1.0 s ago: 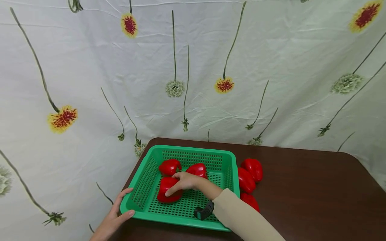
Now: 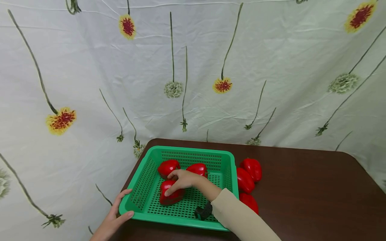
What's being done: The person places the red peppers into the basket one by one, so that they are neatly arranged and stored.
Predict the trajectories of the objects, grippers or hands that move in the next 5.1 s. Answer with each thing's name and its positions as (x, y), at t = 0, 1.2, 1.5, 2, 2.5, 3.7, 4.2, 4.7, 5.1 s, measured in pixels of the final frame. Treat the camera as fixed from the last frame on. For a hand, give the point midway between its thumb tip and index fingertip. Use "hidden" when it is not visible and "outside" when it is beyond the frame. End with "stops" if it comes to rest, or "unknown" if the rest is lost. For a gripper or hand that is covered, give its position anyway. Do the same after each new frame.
red bell pepper: (252, 169) (252, 169) (252, 169) (252, 169) (252, 169) (251, 169) (252, 170) (257, 167) (258, 164)
right hand: (159, 184) (199, 162) (218, 160) (243, 159) (251, 157) (242, 161) (243, 162) (250, 158) (250, 155)

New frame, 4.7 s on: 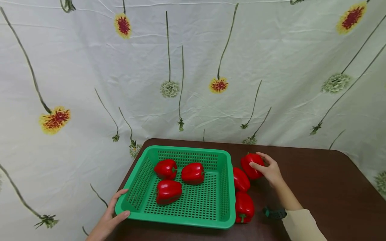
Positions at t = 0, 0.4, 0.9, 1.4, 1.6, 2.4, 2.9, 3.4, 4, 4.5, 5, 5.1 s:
red bell pepper: (253, 166) (253, 163) (249, 161) (239, 163) (233, 165) (214, 172) (204, 178) (196, 177) (190, 177) (188, 183) (186, 191) (186, 191)
right hand: (246, 157) (246, 154) (242, 152) (232, 154) (227, 156) (205, 163) (193, 168) (186, 167) (178, 169) (174, 178) (172, 187) (172, 188)

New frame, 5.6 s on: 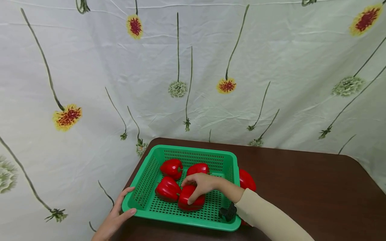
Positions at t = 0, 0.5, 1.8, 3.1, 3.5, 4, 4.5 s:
right hand: (177, 193) (177, 188) (218, 168) (241, 168) (236, 173) (235, 176) (239, 173)

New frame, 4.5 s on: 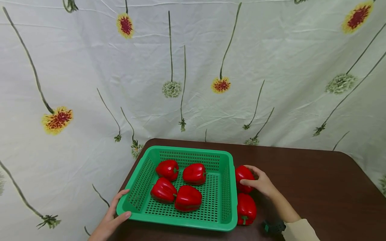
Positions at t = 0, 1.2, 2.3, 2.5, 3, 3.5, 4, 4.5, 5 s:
red bell pepper: (244, 179) (244, 167) (217, 169) (214, 170) (212, 173) (210, 179) stops
right hand: (235, 172) (237, 160) (209, 162) (206, 163) (201, 169) (197, 176) (197, 179) (198, 178) (200, 173)

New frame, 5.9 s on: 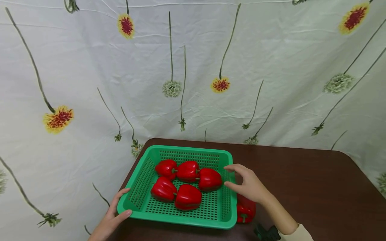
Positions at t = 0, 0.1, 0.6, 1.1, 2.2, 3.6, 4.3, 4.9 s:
red bell pepper: (245, 210) (245, 210) (245, 210) (245, 210) (245, 211) (255, 197) (244, 191) (232, 190)
right hand: (216, 175) (219, 177) (228, 184) (231, 194) (231, 200) (245, 187) (236, 182) (223, 182)

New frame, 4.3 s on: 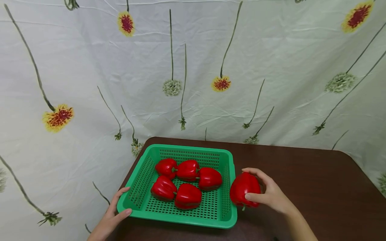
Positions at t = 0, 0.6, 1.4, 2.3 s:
red bell pepper: (245, 191) (232, 190) (212, 193) (210, 202)
right hand: (236, 182) (223, 182) (198, 188) (194, 204)

